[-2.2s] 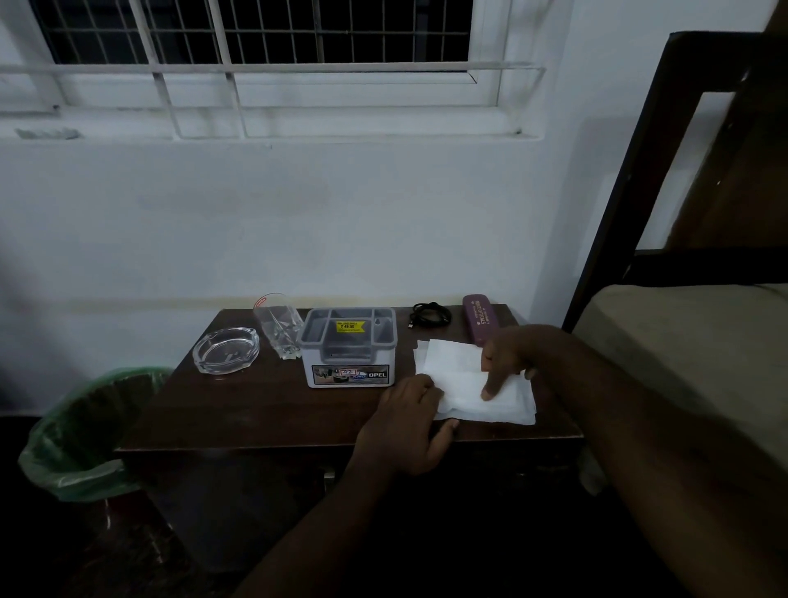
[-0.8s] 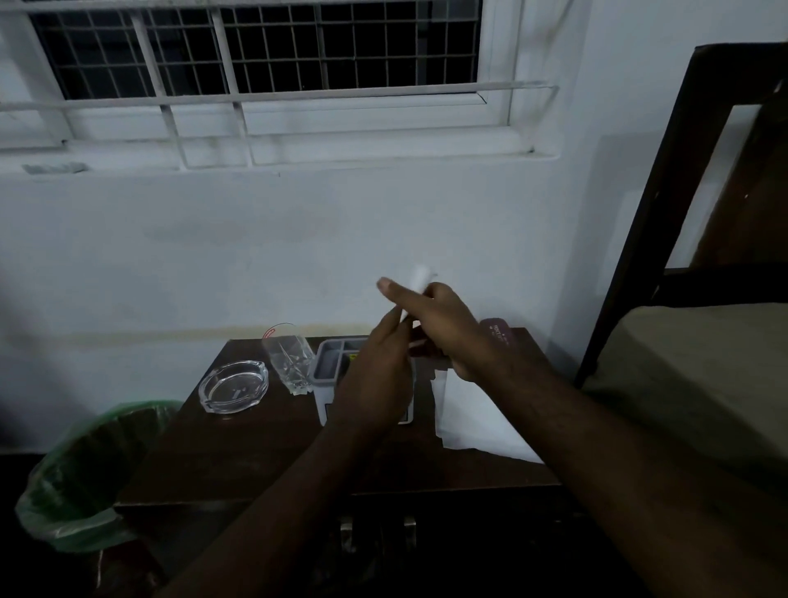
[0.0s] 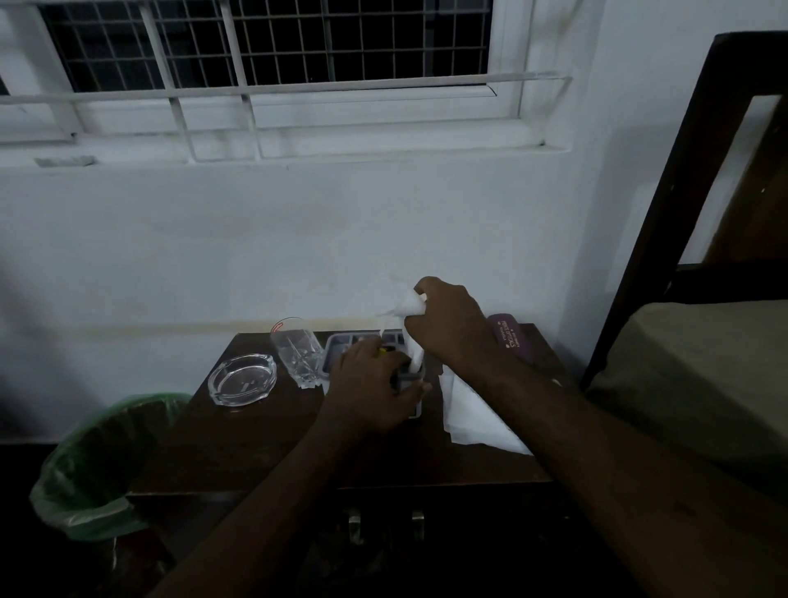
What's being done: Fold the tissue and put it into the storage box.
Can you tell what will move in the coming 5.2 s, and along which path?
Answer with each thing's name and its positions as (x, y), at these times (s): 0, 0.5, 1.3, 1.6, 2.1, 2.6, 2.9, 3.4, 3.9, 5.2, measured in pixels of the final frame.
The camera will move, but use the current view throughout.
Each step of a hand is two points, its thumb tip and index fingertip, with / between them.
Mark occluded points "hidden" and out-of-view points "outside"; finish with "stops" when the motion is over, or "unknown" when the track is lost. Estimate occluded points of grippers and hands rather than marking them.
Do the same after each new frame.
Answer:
white paper tissue: (411, 330) (410, 347) (410, 340) stops
white paper tissue: (475, 412) (475, 412) (475, 412) (475, 412) (475, 412) (507, 405) (508, 402) (510, 421) (503, 411) (503, 424)
left hand: (429, 384)/(407, 365) (425, 379)/(403, 356) (481, 424)/(489, 412) (476, 428)/(481, 427) (479, 434)/(481, 434) (479, 435)/(480, 432) (478, 435)/(481, 433) (483, 433)/(476, 425) (481, 441)/(479, 421) (492, 442)/(475, 442)
right hand: (413, 317)/(420, 306) (406, 304)/(419, 296) (532, 374)/(547, 371) (526, 386)/(540, 377) (530, 392)/(524, 382) (529, 400)/(532, 386) (526, 390)/(526, 379) (535, 414)/(521, 399) (544, 427)/(529, 412) (540, 437)/(522, 431)

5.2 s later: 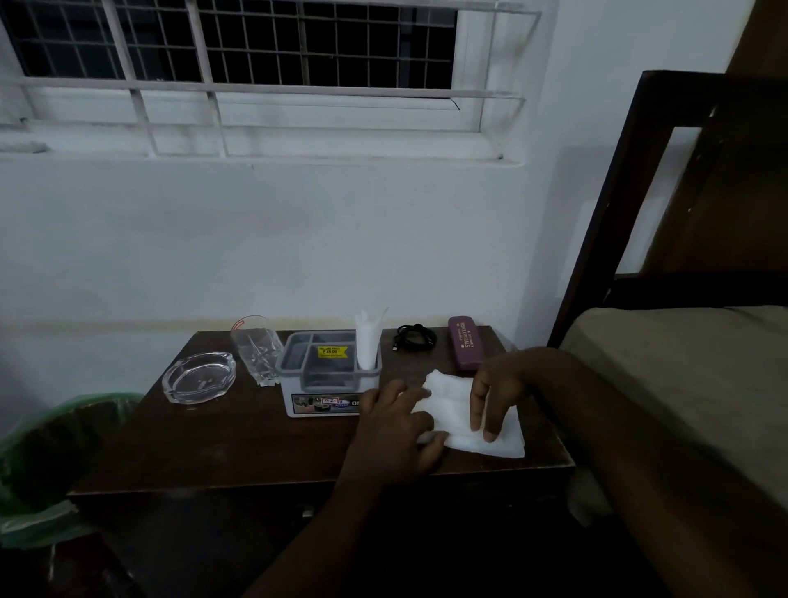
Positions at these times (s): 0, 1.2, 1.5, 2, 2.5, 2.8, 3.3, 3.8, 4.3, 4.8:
white paper tissue: (451, 417) (423, 369) (345, 319) (320, 260) (328, 286) (333, 292) (326, 305) (327, 310) (334, 317) (333, 316)
left hand: (442, 435)/(427, 436) (407, 351)/(391, 328) (341, 289)/(329, 282) (256, 265)/(259, 272) (303, 331)/(321, 323) (313, 334)/(326, 329) (325, 340)/(325, 329) (318, 337)/(320, 329) (326, 349)/(320, 341) (434, 418)/(435, 411)
right hand: (487, 430)/(471, 425) (437, 357)/(430, 322) (348, 350)/(348, 241) (309, 260)/(317, 238) (320, 302)/(325, 280) (328, 307)/(337, 286) (327, 307)/(329, 294) (323, 322)/(324, 295) (346, 334)/(346, 302) (487, 332)/(492, 330)

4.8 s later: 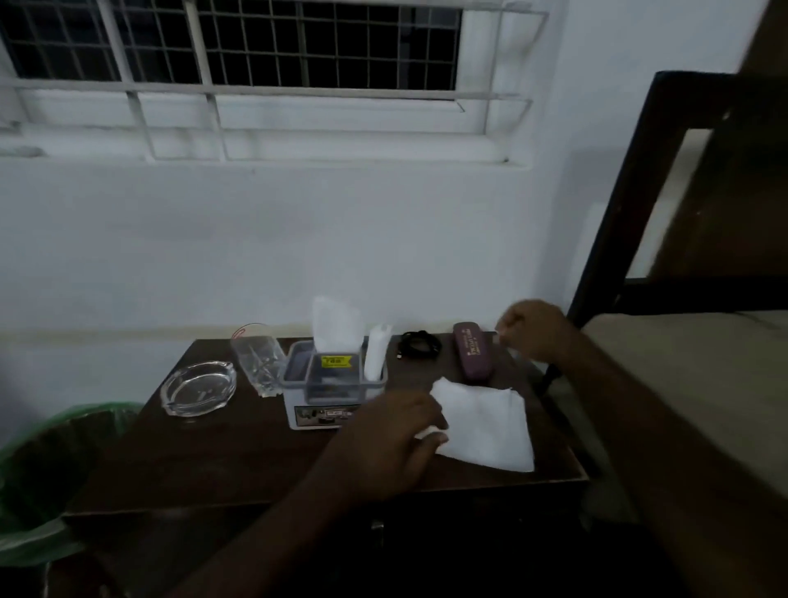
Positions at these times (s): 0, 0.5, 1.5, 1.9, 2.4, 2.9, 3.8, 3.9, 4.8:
white paper tissue: (483, 425) (475, 424) (471, 408) (472, 414) (476, 420) (476, 421) (473, 420) (473, 419) (472, 430)
left hand: (445, 433)/(445, 425) (451, 446)/(439, 424) (451, 447)/(436, 430) (451, 448)/(436, 431) (450, 447)/(441, 404) (447, 455)/(444, 432) (454, 454)/(457, 429) (455, 455)/(456, 431) (454, 458)/(448, 412)
right hand: (495, 340)/(501, 339) (488, 397)/(499, 386) (489, 373)/(493, 355) (475, 414)/(492, 377) (503, 414)/(495, 389) (498, 398)/(505, 389) (472, 395)/(495, 399) (470, 399)/(482, 387) (471, 422)/(465, 422)

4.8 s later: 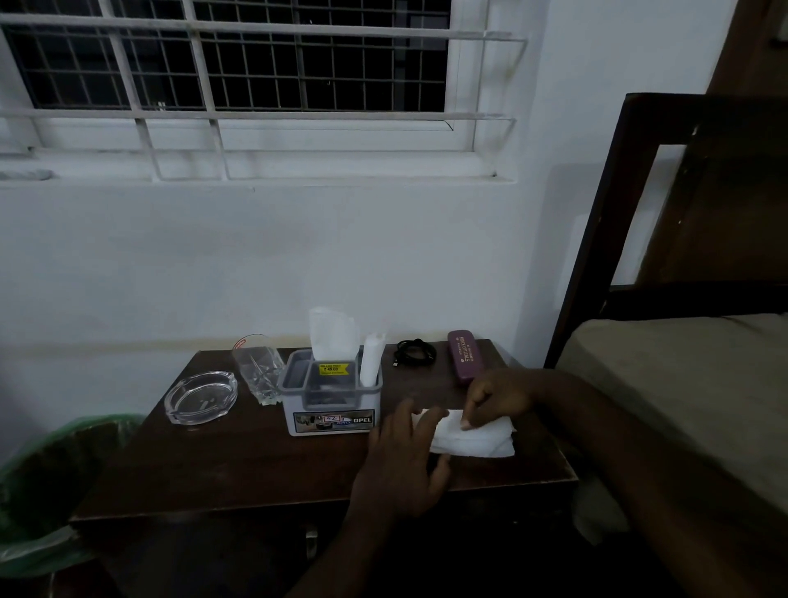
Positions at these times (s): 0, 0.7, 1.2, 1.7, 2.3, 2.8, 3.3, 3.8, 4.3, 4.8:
white paper tissue: (465, 434) (467, 442) (353, 367) (285, 324) (293, 333) (288, 319) (298, 337) (311, 311) stops
grey plastic storage box: (331, 392) (331, 392) (331, 392) (331, 392) (331, 392) (331, 392) (331, 392) (331, 392) (326, 387) (333, 360)
left hand: (447, 460)/(441, 416) (463, 469)/(459, 445) (328, 382)/(341, 350) (289, 368)/(262, 313) (333, 386)/(286, 332) (344, 388)/(288, 322) (342, 396)/(302, 342) (339, 404)/(315, 362) (330, 455)/(296, 369) (316, 407)/(302, 345)
right hand: (464, 425)/(458, 427) (480, 438)/(467, 420) (385, 367)/(376, 320) (372, 357)/(368, 311) (362, 353)/(357, 313) (362, 356)/(355, 318) (366, 358)/(360, 320) (367, 362)/(364, 332) (355, 448)/(353, 372) (345, 414)/(361, 345)

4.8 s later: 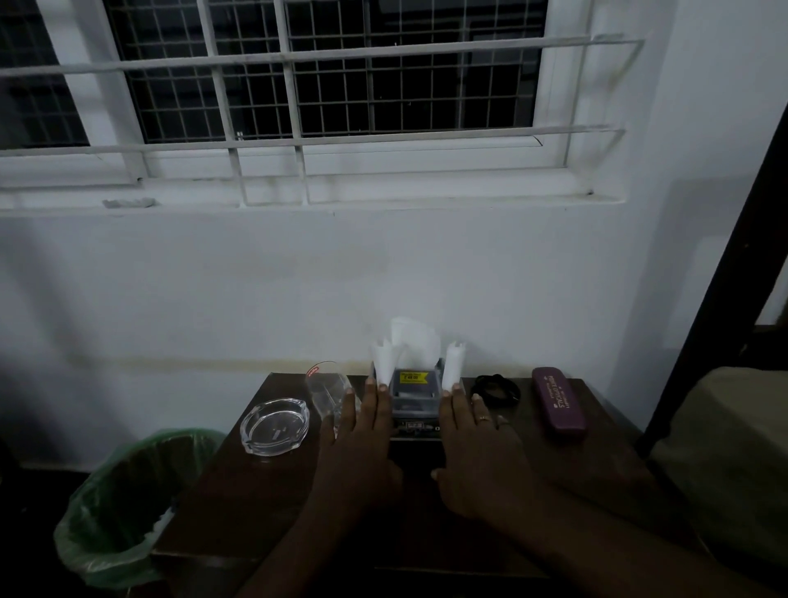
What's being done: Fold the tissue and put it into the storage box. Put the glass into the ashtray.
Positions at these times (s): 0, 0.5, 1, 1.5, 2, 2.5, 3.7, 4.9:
grey plastic storage box: (415, 401) (415, 380) (411, 376) (411, 376) (411, 376) (411, 376) (411, 376) (405, 377)
clear drinking glass: (329, 393) (329, 393) (325, 395) (322, 396) (318, 371) (308, 356) stops
round glass ashtray: (275, 427) (275, 427) (275, 427) (274, 426) (286, 410) (309, 387) (312, 386) (315, 386)
left hand: (394, 452)/(381, 381) (393, 423)/(382, 362) (379, 396)/(348, 336) (297, 456)/(223, 402) (308, 429)/(266, 385) (327, 393)/(298, 363) (327, 391)/(302, 376) (381, 408)/(381, 374)
right hand: (428, 465)/(445, 385) (426, 437)/(441, 366) (415, 422)/(432, 355) (292, 380)/(324, 360) (286, 361)/(326, 333) (285, 359)/(322, 320) (294, 381)/(335, 337) (443, 389)/(476, 357)

